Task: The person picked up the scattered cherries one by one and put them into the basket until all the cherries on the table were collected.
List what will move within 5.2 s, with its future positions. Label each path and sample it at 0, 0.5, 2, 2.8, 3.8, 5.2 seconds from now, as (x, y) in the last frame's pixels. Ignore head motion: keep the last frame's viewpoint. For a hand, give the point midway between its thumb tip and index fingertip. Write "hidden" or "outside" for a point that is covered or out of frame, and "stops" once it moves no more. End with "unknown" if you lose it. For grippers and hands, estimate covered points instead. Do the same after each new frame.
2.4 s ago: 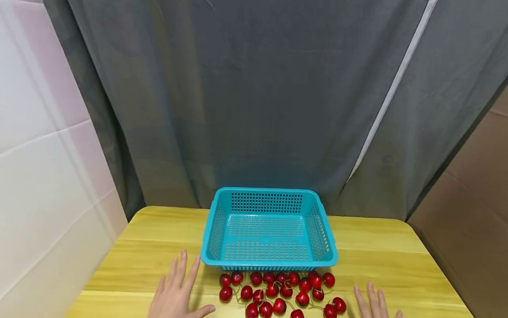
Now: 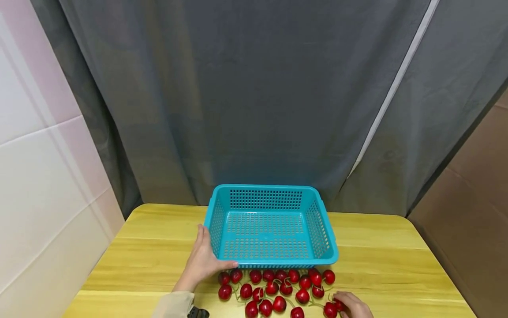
red cherry: (339, 304) (340, 304) (328, 265) (321, 245) (311, 236) (277, 218)
right hand: (326, 302) (328, 302) (313, 264) (307, 245) (296, 237) (265, 221)

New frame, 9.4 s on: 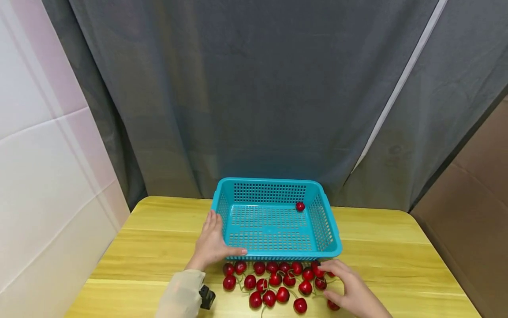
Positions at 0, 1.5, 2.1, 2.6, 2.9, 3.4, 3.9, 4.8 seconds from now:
red cherry: (333, 304) (333, 301) (334, 301) (337, 300) (339, 297) (341, 292) (341, 286) (334, 257)
right hand: (307, 278) (315, 299) (318, 302) (320, 300) (321, 297) (322, 291) (322, 285) (317, 257)

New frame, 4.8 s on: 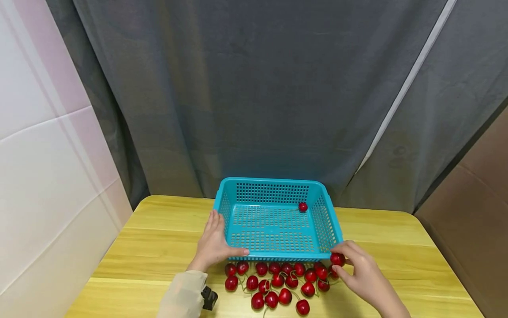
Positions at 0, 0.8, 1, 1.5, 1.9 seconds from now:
red cherry: (337, 259) (323, 231) (317, 223) (301, 213) (287, 210)
right hand: (319, 258) (305, 232) (300, 225) (284, 216) (273, 213)

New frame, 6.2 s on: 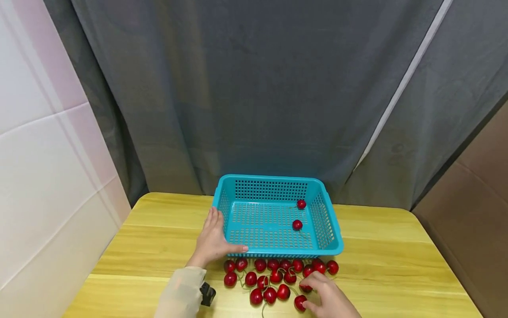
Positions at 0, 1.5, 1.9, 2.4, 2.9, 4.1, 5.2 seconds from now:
red cherry: (300, 303) (303, 302) (305, 300) (307, 297) (309, 292) (307, 234) (289, 210)
right hand: (289, 293) (288, 303) (290, 300) (292, 297) (292, 293) (292, 236) (274, 212)

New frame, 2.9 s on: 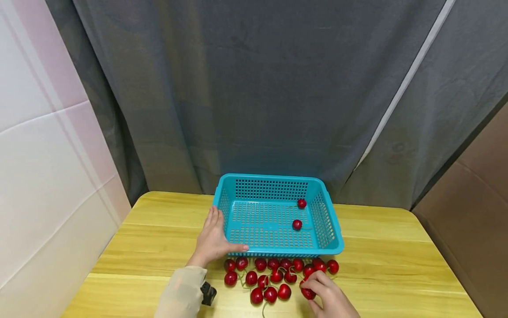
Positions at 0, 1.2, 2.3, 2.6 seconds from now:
red cherry: (309, 292) (308, 233) (289, 209) hidden
right hand: (293, 292) (292, 235) (274, 212) unknown

